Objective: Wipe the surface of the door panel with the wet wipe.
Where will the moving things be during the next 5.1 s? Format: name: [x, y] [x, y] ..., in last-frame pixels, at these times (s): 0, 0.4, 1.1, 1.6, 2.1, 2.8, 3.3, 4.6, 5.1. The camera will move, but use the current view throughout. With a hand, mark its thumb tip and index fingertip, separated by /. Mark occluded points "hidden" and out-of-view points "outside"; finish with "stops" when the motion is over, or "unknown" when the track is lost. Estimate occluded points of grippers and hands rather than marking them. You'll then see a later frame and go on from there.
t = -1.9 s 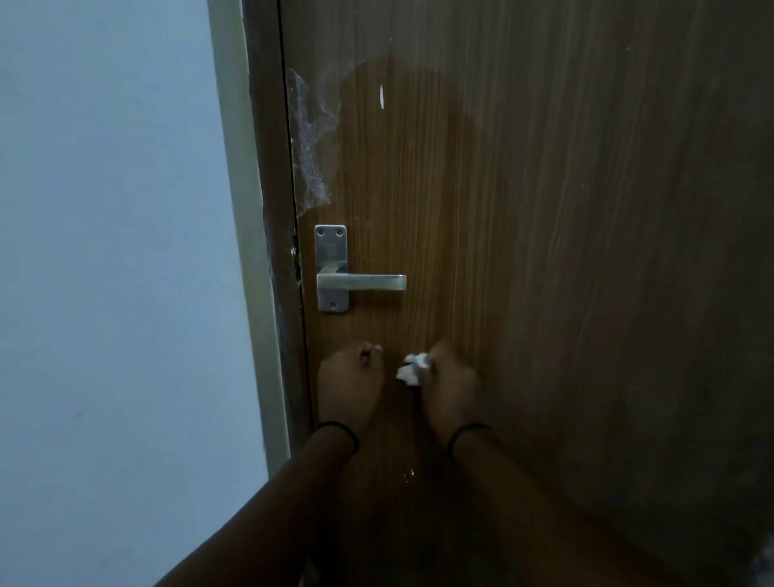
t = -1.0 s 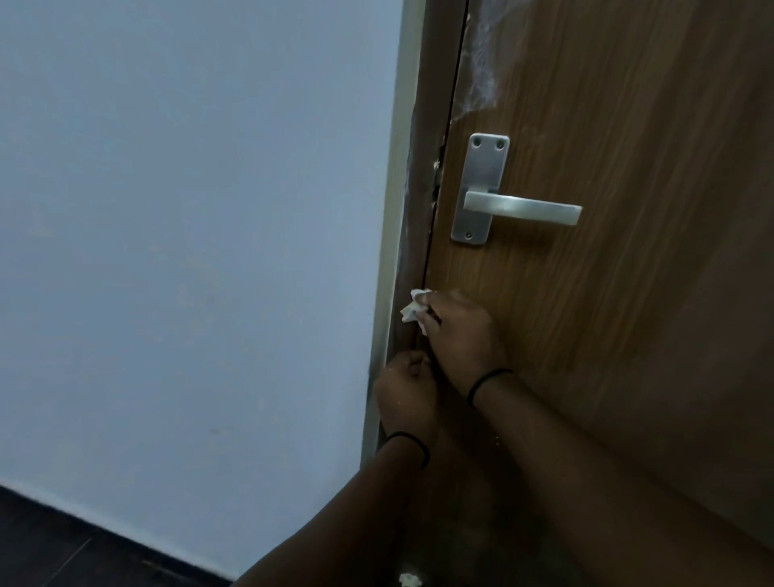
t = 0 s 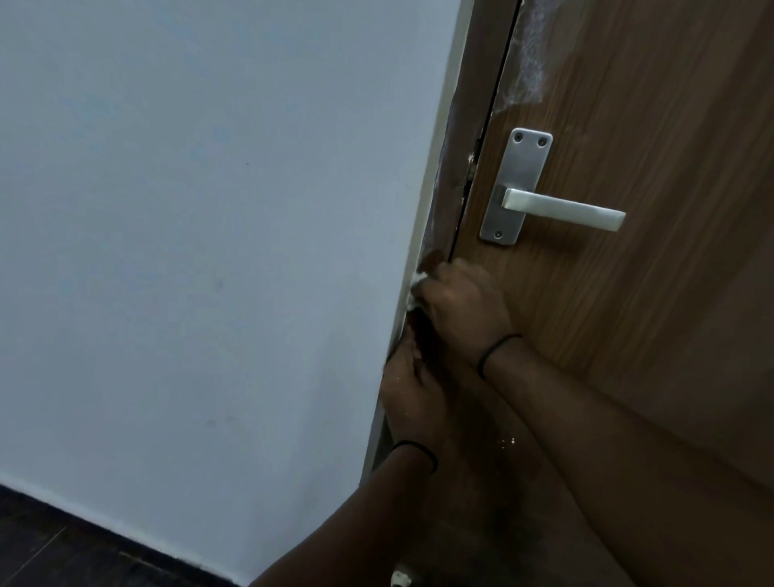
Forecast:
crumpled white wet wipe: [416, 289] [422, 271] [433, 204] [445, 163] [471, 81] [464, 76] [485, 4] outside outside
left hand: [420, 351]/[415, 328] [445, 349]/[421, 305] [457, 363]/[431, 309] [462, 337]/[435, 277] [468, 305]/[444, 238] [504, 166]/[476, 99] [493, 151]/[487, 56] [516, 82]/outside [510, 91]/outside
right hand: [429, 294]/[428, 299] [428, 272]/[430, 278] [447, 222]/[443, 217] [476, 149]/[468, 161] [501, 84]/[487, 95] [484, 76]/[469, 82] outside/[496, 2] outside outside

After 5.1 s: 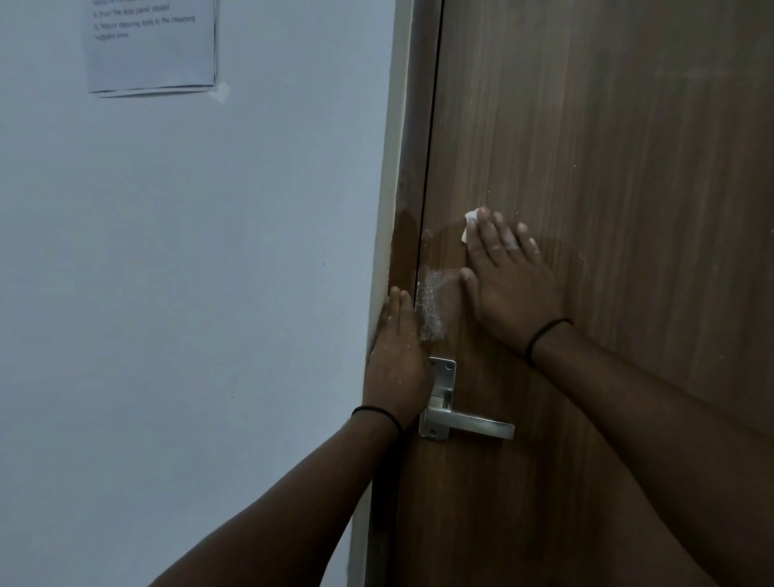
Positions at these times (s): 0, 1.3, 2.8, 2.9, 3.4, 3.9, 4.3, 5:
crumpled white wet wipe: [472, 225] [414, 276] [512, 223] [560, 265] [484, 219] [543, 263] [602, 438] [482, 495]
left hand: [416, 336]/[400, 287] [411, 381]/[395, 332] [426, 360]/[416, 305] [429, 362]/[418, 307] [438, 355]/[429, 303] [442, 361]/[430, 312] [445, 384]/[424, 336] [395, 481]/[401, 479]
right hand: [469, 266]/[478, 219] [427, 318]/[419, 273] [498, 270]/[520, 222] [526, 308]/[565, 264] [478, 264]/[491, 217] [520, 305]/[553, 258] [616, 458]/[600, 451] [498, 500]/[490, 484]

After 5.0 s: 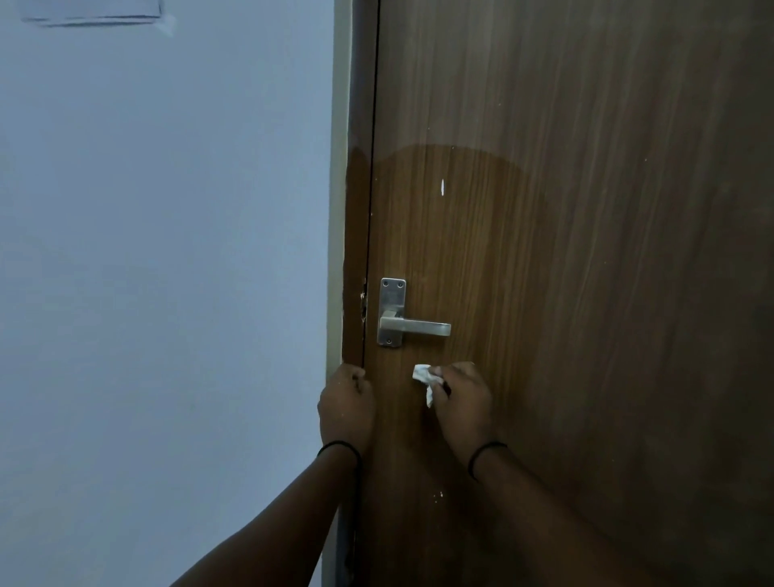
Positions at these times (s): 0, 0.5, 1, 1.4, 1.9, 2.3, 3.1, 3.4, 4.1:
crumpled white wet wipe: [427, 380] [371, 345] [401, 341] [378, 344] [378, 297] [375, 315] [396, 359] [378, 321] [409, 327]
left hand: [358, 376]/[363, 376] [351, 371]/[360, 366] [368, 341]/[378, 343] [371, 345]/[378, 348] [378, 292]/[376, 287] [372, 313]/[377, 310] [357, 347]/[370, 333] [346, 334]/[361, 326] [351, 324]/[366, 318]
right hand: [439, 382]/[433, 372] [375, 348]/[382, 348] [412, 336]/[416, 336] [379, 355]/[379, 348] [407, 370]/[399, 360] [415, 373]/[406, 364] [399, 361]/[399, 353] [389, 324]/[387, 314] [428, 333]/[414, 317]

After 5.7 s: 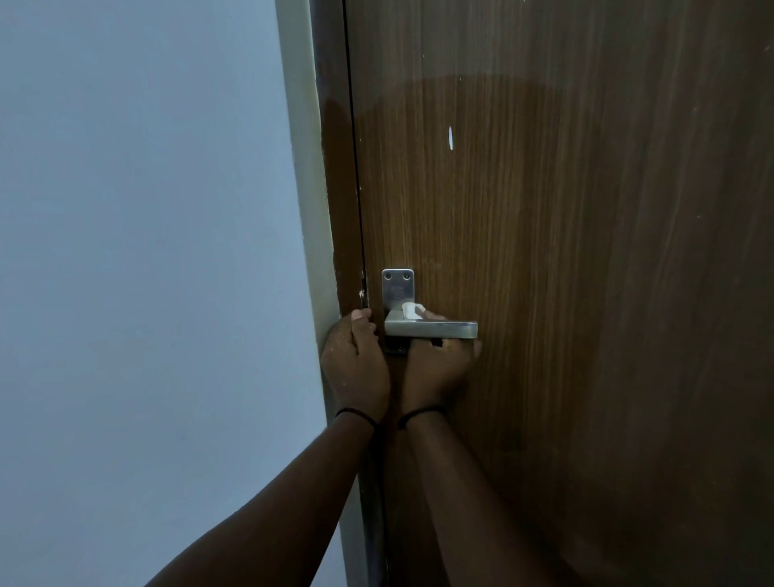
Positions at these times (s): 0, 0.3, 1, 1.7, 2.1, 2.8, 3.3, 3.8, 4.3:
crumpled white wet wipe: hidden [406, 345] [399, 281] [394, 265] [380, 297] [455, 317] [461, 412] [513, 373] [728, 260]

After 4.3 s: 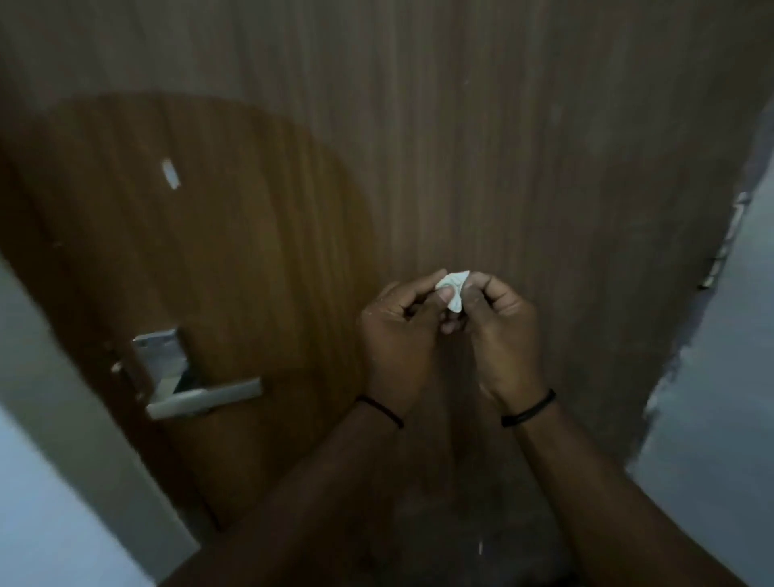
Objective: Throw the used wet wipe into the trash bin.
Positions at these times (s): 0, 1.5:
crumpled white wet wipe: [453, 289] outside
left hand: [440, 292]/[439, 274] outside
right hand: [464, 278]/[444, 284] outside

